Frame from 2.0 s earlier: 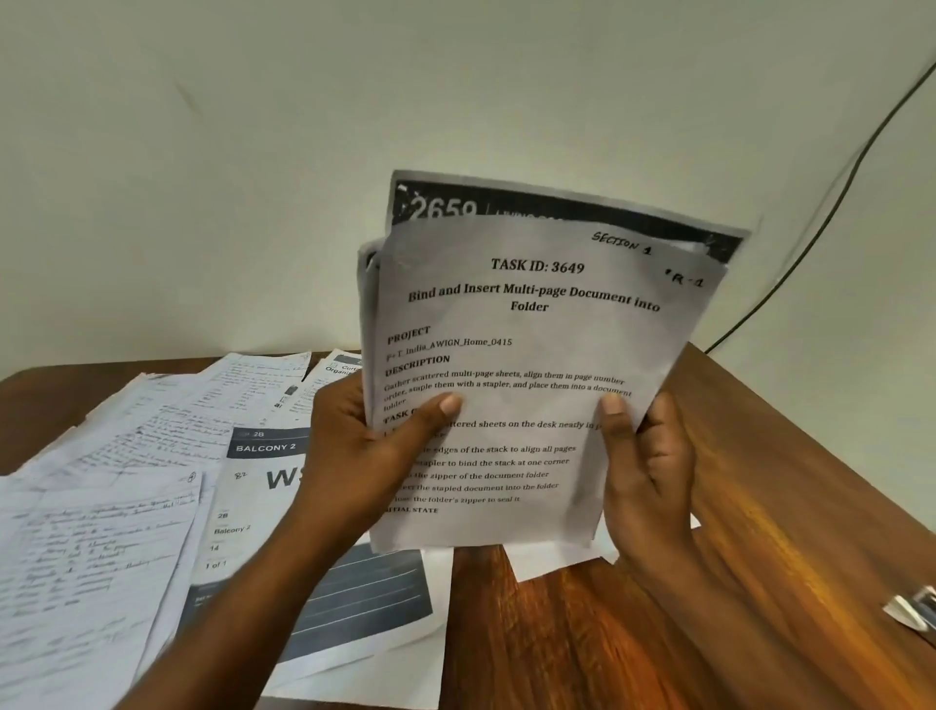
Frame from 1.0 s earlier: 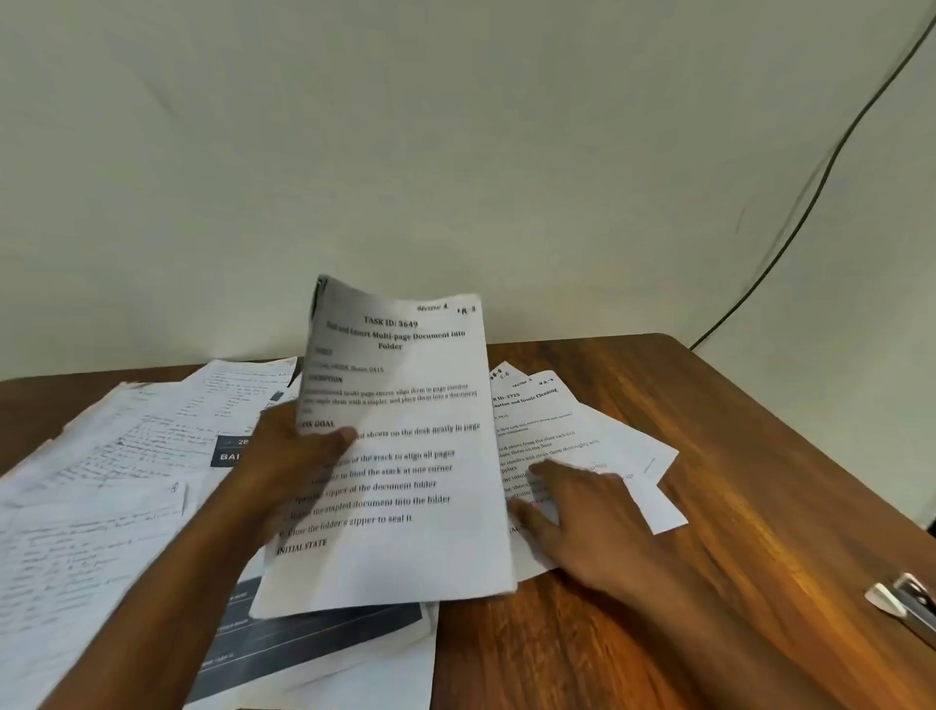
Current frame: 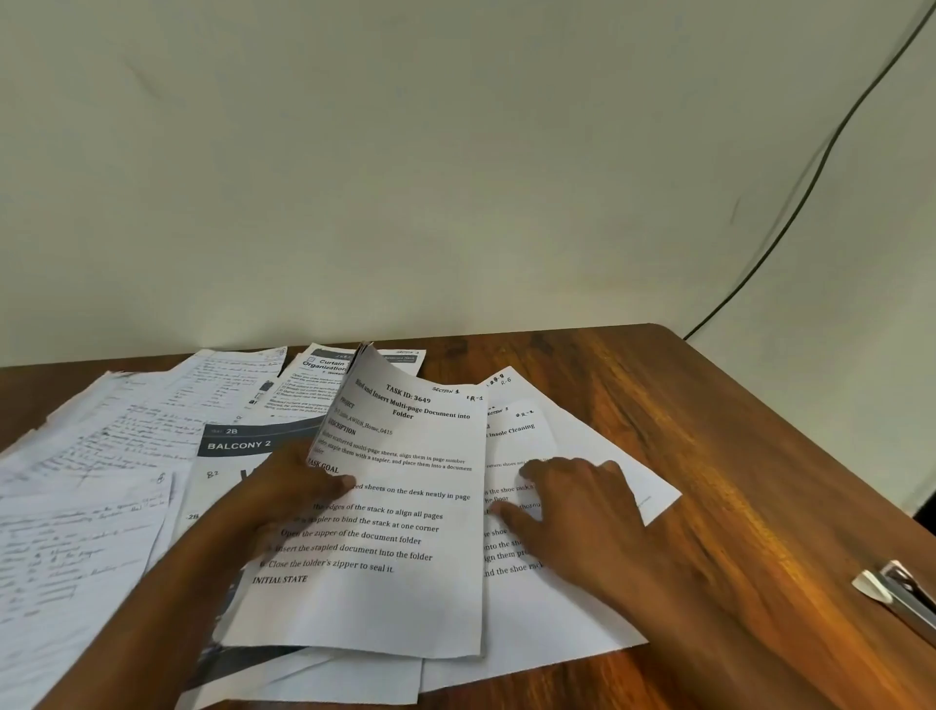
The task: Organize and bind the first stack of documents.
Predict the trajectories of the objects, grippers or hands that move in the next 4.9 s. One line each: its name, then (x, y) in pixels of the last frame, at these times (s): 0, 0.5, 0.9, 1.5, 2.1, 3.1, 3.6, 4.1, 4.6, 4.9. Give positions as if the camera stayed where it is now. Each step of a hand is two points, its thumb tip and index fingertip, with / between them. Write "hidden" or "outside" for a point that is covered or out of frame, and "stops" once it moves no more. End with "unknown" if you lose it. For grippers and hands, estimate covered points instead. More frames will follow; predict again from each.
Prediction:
stack of printed documents headed Task ID 3649: (380, 495) (367, 492) (368, 490) (357, 485) (361, 480) (361, 477) (353, 477) (349, 489) (413, 499) (452, 508)
printed sheet headed Task ID 2723: (519, 530) (511, 537) (509, 536) (521, 518) (533, 508) (531, 508) (520, 525) (514, 548) (542, 542) (542, 542)
left hand: (350, 489)/(353, 475) (334, 480)/(334, 472) (334, 481)/(337, 472) (326, 479)/(328, 468) (327, 479)/(330, 461) (330, 474)/(330, 458) (323, 473)/(324, 459) (318, 477)/(321, 466) (375, 490)/(383, 473) (408, 506)/(418, 487)
right hand: (490, 498)/(526, 483) (498, 508)/(545, 501) (518, 486)/(554, 427) (571, 463)/(573, 463) (583, 462)/(584, 463) (583, 461)/(577, 453) (569, 465)/(569, 452) (521, 488)/(545, 431) (541, 443)/(540, 424) (548, 450)/(553, 421)

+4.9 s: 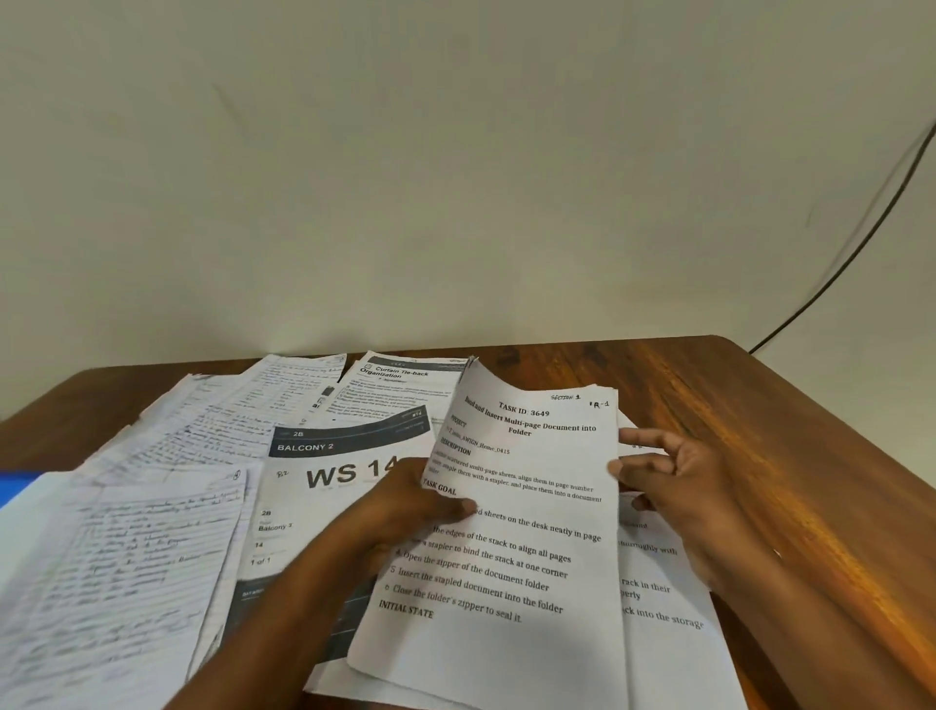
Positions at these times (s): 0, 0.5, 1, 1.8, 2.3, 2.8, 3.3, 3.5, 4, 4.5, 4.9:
stack of printed documents headed Task ID 3649: (512, 520) (481, 534) (448, 526) (467, 525) (443, 512) (444, 501) (441, 486) (439, 484) (442, 480) (453, 497) (452, 496)
white blinkit sheet with QR code: (711, 556) (711, 556) (711, 556) (711, 556) (622, 438) (686, 413) (814, 336) (782, 338) (635, 463) (606, 536) (599, 502)
left hand: (468, 515)/(477, 496) (433, 496)/(434, 487) (404, 489)/(410, 474) (424, 483)/(431, 457) (400, 477)/(409, 454) (402, 462)/(401, 435) (399, 453)/(400, 423) (396, 452)/(398, 420) (396, 451)/(396, 419) (410, 463)/(418, 437) (410, 462)/(416, 438)
right hand: (610, 465)/(615, 435) (606, 466)/(615, 451) (638, 441)/(634, 437) (599, 458)/(575, 454) (658, 492)/(674, 481) (797, 402)/(794, 404) outside (922, 388)/(922, 372) (725, 456)/(709, 460) (634, 460)/(644, 460) (652, 458)/(646, 452)

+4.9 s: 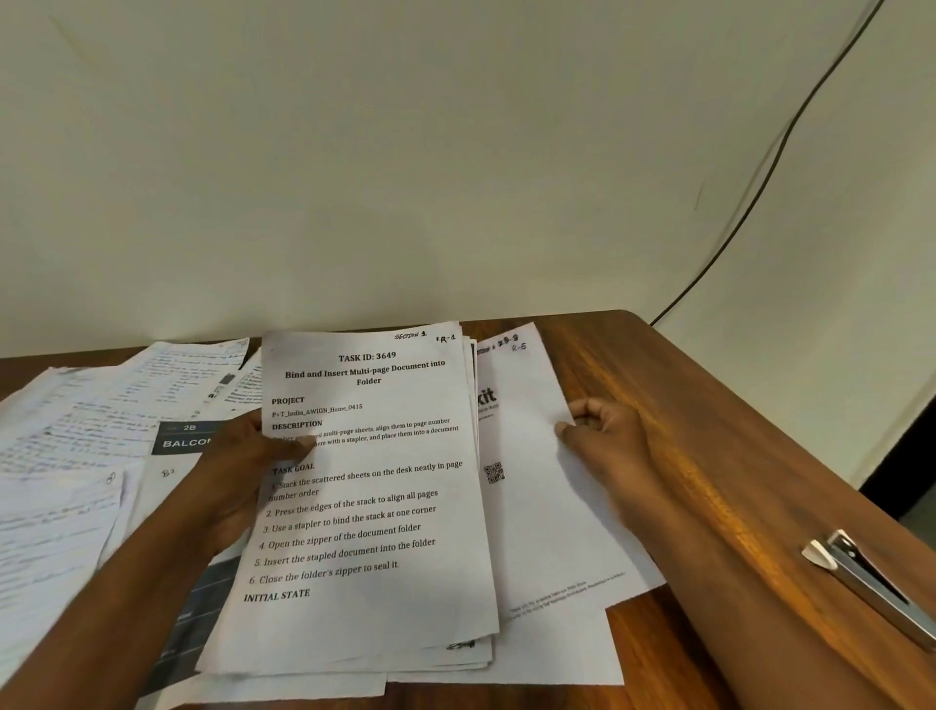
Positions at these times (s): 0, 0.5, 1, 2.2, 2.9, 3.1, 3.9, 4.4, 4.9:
stack of printed documents headed Task ID 3649: (363, 480) (372, 474) (396, 481) (335, 456) (332, 468) (339, 470) (438, 458) (476, 383) (490, 329)
printed sheet headed Task ID 2723: (541, 647) (541, 647) (541, 647) (493, 538) (504, 500) (512, 493) (538, 683) hidden hidden
white blinkit sheet with QR code: (500, 473) (514, 461) (535, 478) hidden hidden hidden hidden hidden hidden
left hand: (314, 448)/(322, 423) (321, 443)/(328, 415) (331, 442)/(345, 416) (289, 418)/(299, 394) (300, 441)/(307, 407) (295, 449)/(312, 409) (367, 427)/(370, 411) (397, 399)/(384, 376) (398, 381)/(408, 361)
right hand: (558, 427)/(552, 422) (558, 426)/(559, 425) (520, 434)/(517, 426) (524, 425)/(532, 412) (558, 382)/(556, 386) (569, 374)/(565, 375) (498, 403)/(515, 378) (573, 342)/(600, 329) (582, 340)/(598, 307)

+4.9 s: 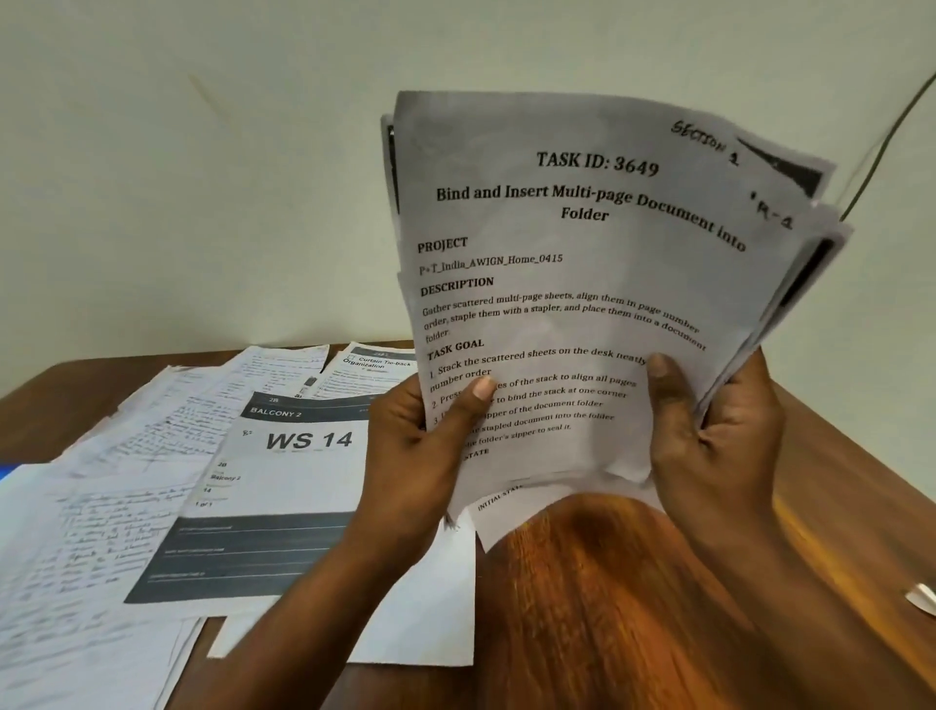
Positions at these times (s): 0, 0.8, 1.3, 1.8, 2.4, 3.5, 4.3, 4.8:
stack of printed documents headed Task ID 3649: (570, 344) (568, 353) (564, 370) (554, 370) (570, 408) (535, 410) (531, 388) (509, 410)
left hand: (481, 389)/(489, 372) (517, 459)/(509, 426) (514, 481)/(515, 452) (504, 497)/(497, 480) (460, 502)/(480, 472) (429, 393)/(414, 359) (443, 444)/(434, 416) (424, 454)/(415, 427)
right hand: (664, 356)/(681, 325) (650, 382)/(649, 380) (623, 406)/(627, 385) (601, 425)/(594, 406) (650, 390)/(653, 365) (627, 423)/(630, 397) (605, 437)/(616, 409) (621, 425)/(628, 407)

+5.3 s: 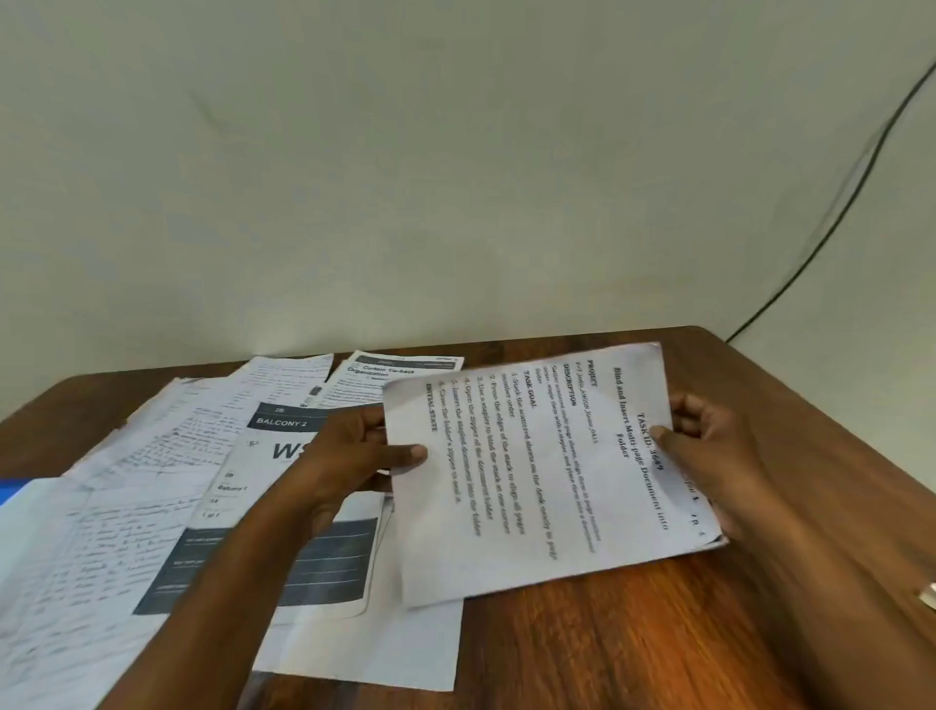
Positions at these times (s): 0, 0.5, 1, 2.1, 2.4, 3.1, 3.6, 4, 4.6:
stack of printed documents headed Task ID 3649: (541, 468) (545, 538) (518, 605) (515, 616) (515, 619) (515, 622) (505, 624) (501, 635) (498, 645)
left hand: (423, 456)/(425, 426) (478, 464)/(466, 415) (534, 472)/(525, 434) (514, 461)/(500, 446) (509, 454)/(490, 447) (509, 453)/(504, 442) (493, 449)/(497, 452) (495, 452)/(486, 433) (513, 487)/(504, 461)
right hand: (650, 426)/(644, 408) (644, 440)/(636, 442) (592, 462)/(558, 455) (544, 470)/(540, 447) (542, 470)/(537, 450) (543, 471)/(536, 456) (531, 476)/(528, 452) (511, 476)/(521, 457) (510, 477)/(523, 466)

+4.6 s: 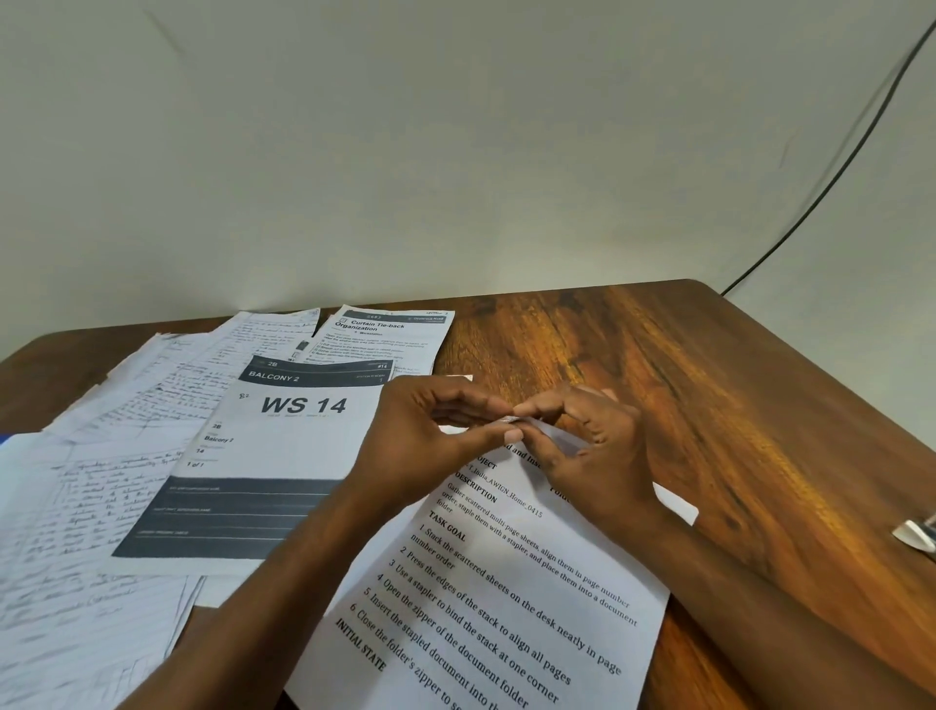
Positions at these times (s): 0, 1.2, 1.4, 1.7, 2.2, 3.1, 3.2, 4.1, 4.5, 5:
left hand: (514, 435)/(505, 409) (511, 439)/(518, 419) (509, 428)/(515, 416) (503, 428)/(512, 416) (504, 424)/(507, 420) (505, 419)/(507, 428) (508, 416)/(508, 423) (498, 430)/(509, 418) stops

